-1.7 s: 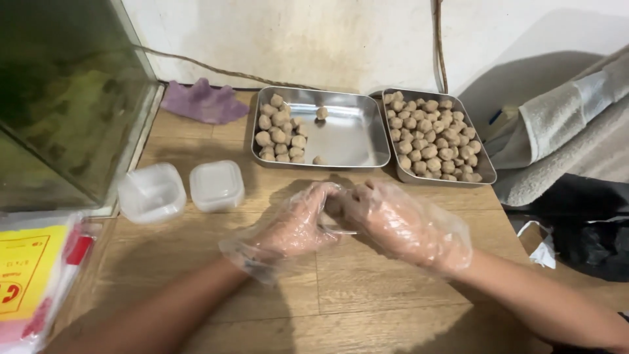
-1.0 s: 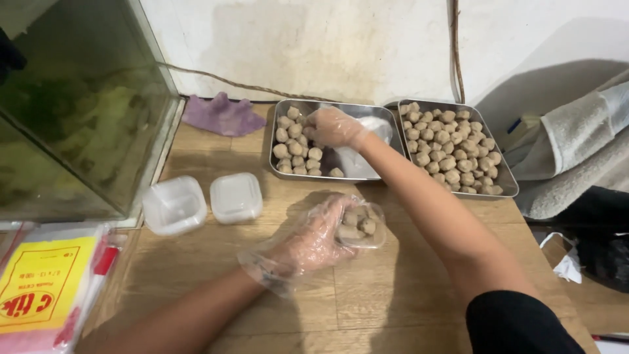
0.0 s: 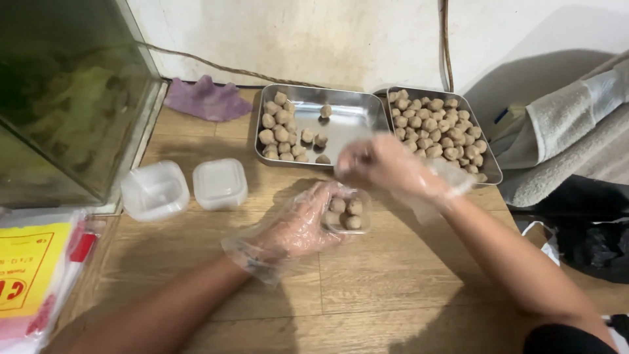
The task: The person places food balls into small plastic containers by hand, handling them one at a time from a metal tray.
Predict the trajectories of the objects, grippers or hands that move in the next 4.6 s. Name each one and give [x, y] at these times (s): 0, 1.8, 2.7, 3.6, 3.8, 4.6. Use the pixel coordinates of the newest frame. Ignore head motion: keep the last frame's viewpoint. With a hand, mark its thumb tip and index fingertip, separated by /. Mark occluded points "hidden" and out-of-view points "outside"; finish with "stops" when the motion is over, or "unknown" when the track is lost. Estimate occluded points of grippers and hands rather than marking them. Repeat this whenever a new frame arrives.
small clear plastic container: [347, 211] [356, 208] [356, 208] [364, 214] [402, 240] hidden
clear square plastic lid: [219, 181] [234, 176] [324, 163] [370, 209] [406, 237] hidden
left hand: [347, 232]/[342, 189] [220, 181]/[222, 173] [303, 233]/[319, 192] [354, 222]/[344, 200] [388, 240]/[382, 223] [249, 203]/[257, 188]
right hand: [342, 169]/[339, 166] [372, 132]/[338, 135] [368, 148]/[369, 135] [358, 220]/[343, 173] [352, 168]/[351, 131] [304, 140]/[303, 133]

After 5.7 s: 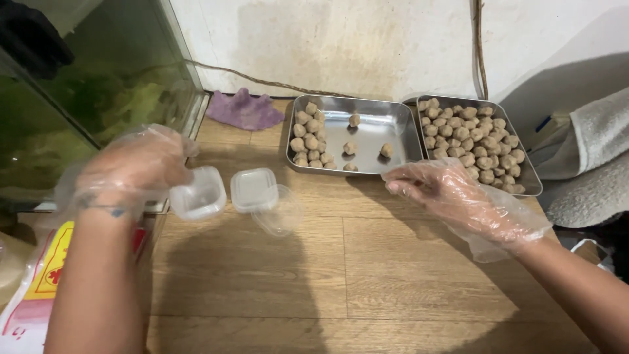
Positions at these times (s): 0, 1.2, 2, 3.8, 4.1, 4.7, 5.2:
small clear plastic container: [198, 192] [198, 191] [375, 246] [366, 226] stops
round tan food ball: [355, 120] [355, 120] [355, 120] [355, 120] [355, 120] [348, 123] [365, 229]
round tan food ball: [350, 148] [350, 148] [350, 148] [366, 213] hidden hidden hidden
left hand: [186, 179]/[191, 156] [202, 167]/[202, 176] [361, 230]/[372, 225] [378, 255]/[370, 192] [377, 256]/[375, 188] [377, 260]/[368, 210] [373, 260]/[360, 234]
right hand: [391, 186]/[385, 176] [382, 152]/[376, 143] [341, 175]/[337, 163] [397, 219]/[367, 207] [401, 224]/[405, 229] [344, 138]/[348, 133] [390, 240]/[373, 235]

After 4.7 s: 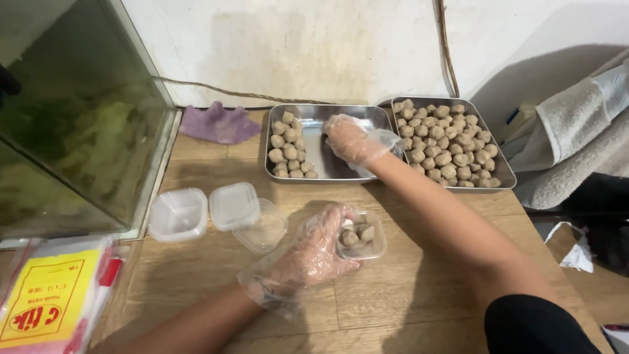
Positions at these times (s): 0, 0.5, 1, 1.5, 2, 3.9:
clear square plastic lid: [261, 225] [261, 225] [261, 225] [261, 225] [261, 225] [359, 222]
round tan food ball: [328, 128] [354, 237] hidden hidden hidden hidden
left hand: [368, 265]/[355, 216] [364, 266]/[349, 240] [366, 261]/[348, 229] [365, 264]/[353, 226] [361, 260]/[355, 218] [362, 258]/[347, 194]
right hand: [326, 144]/[330, 138] [379, 246]/[362, 242] [365, 186]/[362, 190] [301, 180]/[303, 170] [351, 199]/[350, 191] [382, 240]/[360, 192]

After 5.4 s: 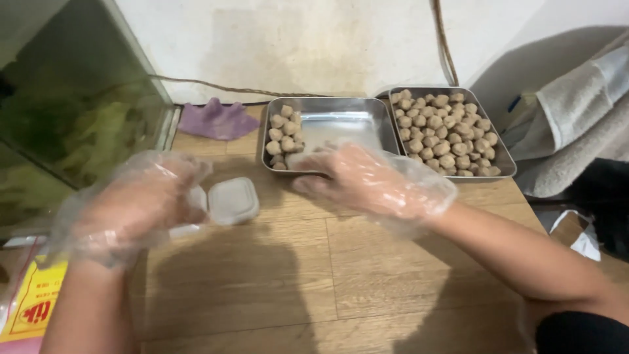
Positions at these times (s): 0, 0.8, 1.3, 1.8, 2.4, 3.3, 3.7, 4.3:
small clear plastic container: [192, 210] [182, 208] [195, 189] [333, 208] [336, 211] stops
stack of clear plastic containers: [192, 214] [183, 212] [198, 197] [192, 197] stops
round tan food ball: [328, 160] [328, 160] [328, 160] [327, 162] [323, 198] [333, 206] hidden hidden
round tan food ball: hidden hidden hidden hidden hidden [302, 142] [337, 211] [344, 207]
left hand: [210, 215]/[214, 186] [165, 192]/[180, 194] [176, 177]/[183, 184] [313, 216]/[318, 209] [327, 212]/[329, 190] [324, 210]/[329, 188] [328, 211]/[331, 193] [326, 213]/[328, 197]
right hand: [304, 184]/[289, 161] [358, 179]/[353, 167] [371, 182]/[365, 170] [341, 170]/[329, 161] [338, 219]/[328, 203] [296, 148]/[293, 136] [348, 220]/[344, 212] [292, 156]/[292, 145]

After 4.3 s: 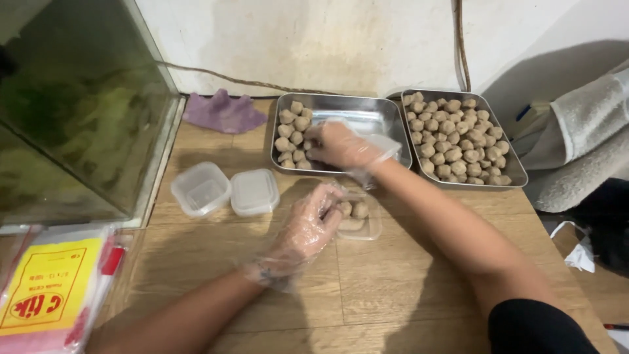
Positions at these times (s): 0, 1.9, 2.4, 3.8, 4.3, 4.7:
small clear plastic container: [357, 215] [363, 218] [363, 218] [362, 210] [375, 216] [476, 288]
clear square plastic lid: [255, 190] [255, 190] [268, 190] [361, 205] [375, 213] [477, 285]
left hand: [341, 215]/[344, 198] [283, 185]/[296, 175] [262, 226]/[269, 172] [374, 238]/[371, 186] [364, 214]/[355, 202] [351, 219]/[350, 206]
right hand: [305, 155]/[305, 144] [373, 194]/[369, 197] [377, 183]/[372, 179] [365, 219]/[357, 184] [385, 153]/[382, 144] [332, 96]/[328, 96]

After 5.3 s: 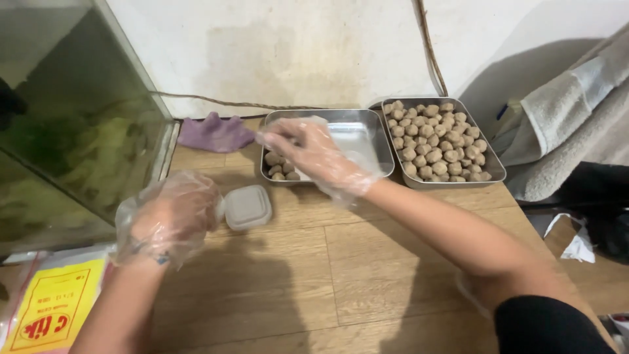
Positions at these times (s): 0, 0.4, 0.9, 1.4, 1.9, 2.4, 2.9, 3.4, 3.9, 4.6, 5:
small clear plastic container: [196, 203] [195, 203] [194, 202] [356, 221] [343, 219] stops
round tan food ball: hidden hidden hidden hidden hidden hidden [290, 134] [330, 158] [352, 221] hidden hidden
left hand: [191, 190]/[218, 181] [167, 183]/[202, 172] [128, 178]/[169, 160] [350, 252]/[365, 231] [345, 245]/[352, 232] [343, 247]/[343, 242] [347, 241]/[350, 230] [347, 245]/[348, 219] [348, 243]/[338, 235] [346, 243]/[344, 221] [345, 245]/[337, 231]
right hand: [258, 140]/[260, 144] [336, 166]/[335, 169] [374, 182]/[369, 182] [338, 148]/[332, 147] [296, 160]/[296, 160] [355, 224]/[348, 213] [295, 133]/[286, 127] [334, 166]/[337, 170] [345, 204]/[349, 204] [301, 138]/[294, 137] [335, 194]/[325, 181]

